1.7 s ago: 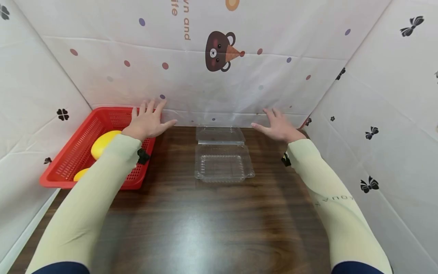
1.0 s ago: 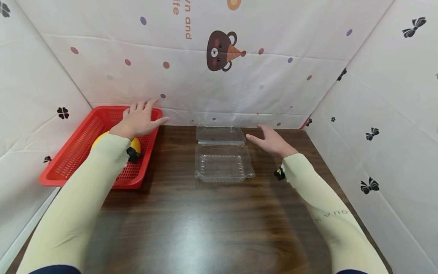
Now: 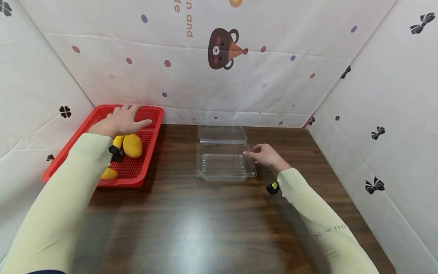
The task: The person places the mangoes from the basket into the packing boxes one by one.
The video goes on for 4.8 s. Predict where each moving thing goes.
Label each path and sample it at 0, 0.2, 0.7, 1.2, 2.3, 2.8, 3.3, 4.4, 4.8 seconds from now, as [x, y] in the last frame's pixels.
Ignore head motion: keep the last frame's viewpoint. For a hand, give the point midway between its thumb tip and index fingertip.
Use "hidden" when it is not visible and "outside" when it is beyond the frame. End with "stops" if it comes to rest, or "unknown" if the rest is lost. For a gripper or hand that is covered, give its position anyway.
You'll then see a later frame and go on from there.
left hand: [146, 114] [142, 118] [136, 123] [131, 132] [130, 141] [131, 142] [130, 143] [140, 143] [142, 144]
right hand: [251, 152] [250, 156] [249, 160] stops

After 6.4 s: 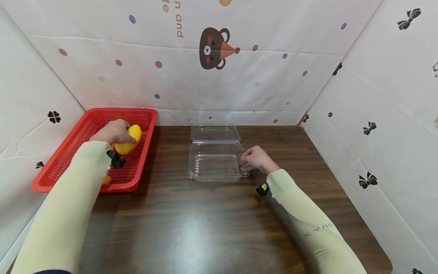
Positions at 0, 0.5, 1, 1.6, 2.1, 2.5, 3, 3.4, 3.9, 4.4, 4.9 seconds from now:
small yellow mango: [128, 140] [130, 135] [135, 130] [145, 128] [155, 131] [166, 135] [179, 141] [190, 147] [199, 154] [204, 158] [207, 165]
left hand: [132, 137] [135, 132] [140, 128] [150, 128] [160, 130] [170, 133] [184, 139] [196, 145] [204, 152] [209, 157] [214, 164]

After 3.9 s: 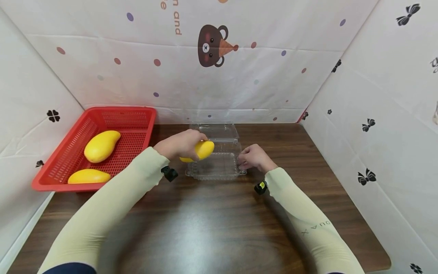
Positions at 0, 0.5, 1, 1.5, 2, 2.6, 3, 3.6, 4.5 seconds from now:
small yellow mango: [198, 151] [203, 156] [206, 163] [207, 167] stops
left hand: [203, 150] [208, 155] [213, 162] [214, 167] stops

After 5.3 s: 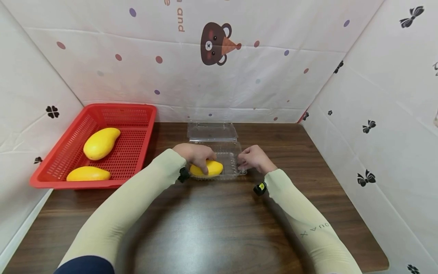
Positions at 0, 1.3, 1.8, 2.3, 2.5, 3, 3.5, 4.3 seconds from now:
large curved yellow mango: [101, 143] [101, 143] [101, 143] [101, 143] [101, 143] hidden hidden [116, 136]
left hand: [212, 169] [145, 121] [127, 124] unknown

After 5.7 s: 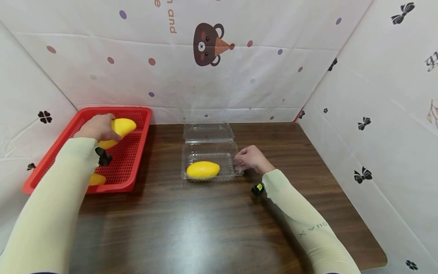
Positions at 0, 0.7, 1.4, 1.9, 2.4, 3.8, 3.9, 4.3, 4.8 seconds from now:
large curved yellow mango: [114, 132] [118, 126] [127, 122] [140, 121] [157, 121] [198, 138] [199, 139] [206, 143] [208, 146]
left hand: [116, 130] [119, 125] [128, 122] [141, 122] [156, 122] [199, 138] [200, 139] [208, 144] [211, 147]

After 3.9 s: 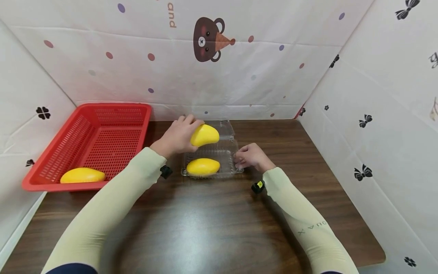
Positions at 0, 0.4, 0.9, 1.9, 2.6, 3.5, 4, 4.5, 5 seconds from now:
large curved yellow mango: [199, 136] [206, 140] [208, 143] [208, 145] [208, 148] [207, 149] stops
left hand: [200, 136] [208, 141] [211, 145] [212, 144] [212, 145] [210, 147] [205, 145] [194, 144] [177, 142]

